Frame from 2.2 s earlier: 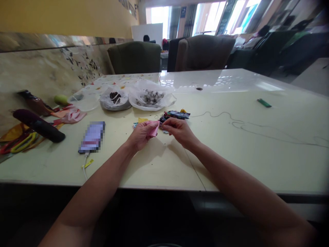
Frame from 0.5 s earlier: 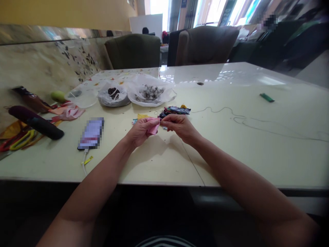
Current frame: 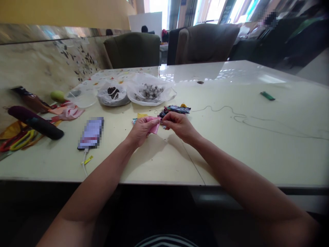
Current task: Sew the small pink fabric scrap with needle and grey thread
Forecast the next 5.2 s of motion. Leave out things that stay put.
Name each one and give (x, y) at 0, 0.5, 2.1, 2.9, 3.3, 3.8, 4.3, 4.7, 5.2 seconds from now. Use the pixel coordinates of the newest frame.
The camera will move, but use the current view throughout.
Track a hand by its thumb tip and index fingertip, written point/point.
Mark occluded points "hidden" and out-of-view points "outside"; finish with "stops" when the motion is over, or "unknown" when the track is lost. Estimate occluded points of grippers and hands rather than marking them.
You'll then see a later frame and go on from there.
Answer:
small pink fabric scrap: (154, 125) (156, 127) (149, 119) (142, 117) (150, 123) (154, 124) (155, 125) stops
sewing needle with grey thread: (160, 121) (160, 122) (161, 121) (168, 116) (171, 113) (162, 121) stops
left hand: (163, 119)/(158, 126) (165, 123)/(161, 126) (156, 117)/(152, 120) (150, 114)/(147, 116) (158, 118)/(154, 119) (162, 119)/(158, 120) (162, 119)/(158, 120) stops

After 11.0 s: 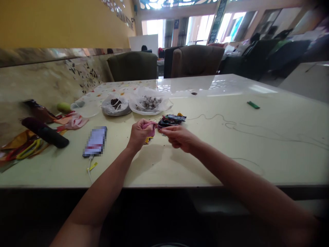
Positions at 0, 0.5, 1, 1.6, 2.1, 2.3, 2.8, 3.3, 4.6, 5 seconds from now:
small pink fabric scrap: (151, 128) (147, 127) (151, 128) (158, 134) (157, 133) (156, 133) (154, 132) (159, 136) stops
sewing needle with grey thread: (158, 130) (177, 145) (209, 173) (163, 130) (161, 136) (161, 136) (160, 136) (163, 131) stops
left hand: (155, 125)/(153, 125) (151, 123)/(149, 124) (154, 123)/(152, 123) (165, 129)/(161, 131) (162, 127)/(157, 130) (161, 126)/(157, 129) (158, 127)/(155, 128) (165, 131)/(160, 133) (166, 131)/(163, 131) (165, 131)/(163, 131)

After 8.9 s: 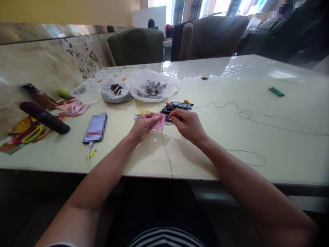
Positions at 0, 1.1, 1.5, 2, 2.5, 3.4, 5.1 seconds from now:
sewing needle with grey thread: (167, 116) (166, 117) (166, 118) (167, 118) (167, 119) (168, 117) (218, 124)
right hand: (171, 117)/(170, 121) (169, 118)/(167, 120) (169, 118)/(166, 122) (170, 120)/(168, 123) (169, 119)/(167, 122) (169, 119)/(170, 118) (205, 128)/(203, 126)

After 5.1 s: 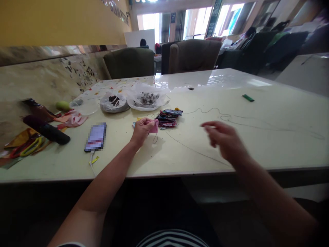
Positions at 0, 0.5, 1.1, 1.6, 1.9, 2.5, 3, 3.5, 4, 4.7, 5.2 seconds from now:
small pink fabric scrap: (154, 126) (153, 126) (152, 124) (155, 124) (158, 126) (158, 127) (161, 131) (161, 130) (161, 131) (159, 128) (161, 130)
sewing needle with grey thread: (202, 126) (178, 130) (230, 140) (214, 151) (161, 128) (163, 127) (167, 127) (167, 130) (165, 135) (174, 151) (167, 126)
left hand: (157, 121)/(154, 124) (156, 120)/(153, 123) (157, 120)/(155, 123) (159, 122)/(157, 125) (160, 123)/(158, 125) (160, 122)/(159, 124) (163, 127)/(161, 129) (164, 128)/(162, 128) (164, 126)/(163, 127) stops
right hand: (192, 129)/(191, 128) (175, 130)/(181, 134) (238, 139)/(254, 156) (217, 153)/(215, 153) (159, 129)/(160, 131) (163, 127)/(164, 128) (167, 127)/(168, 131) (169, 132)/(167, 135) (165, 134)/(167, 138) (173, 150)/(177, 154) (165, 124)/(168, 129)

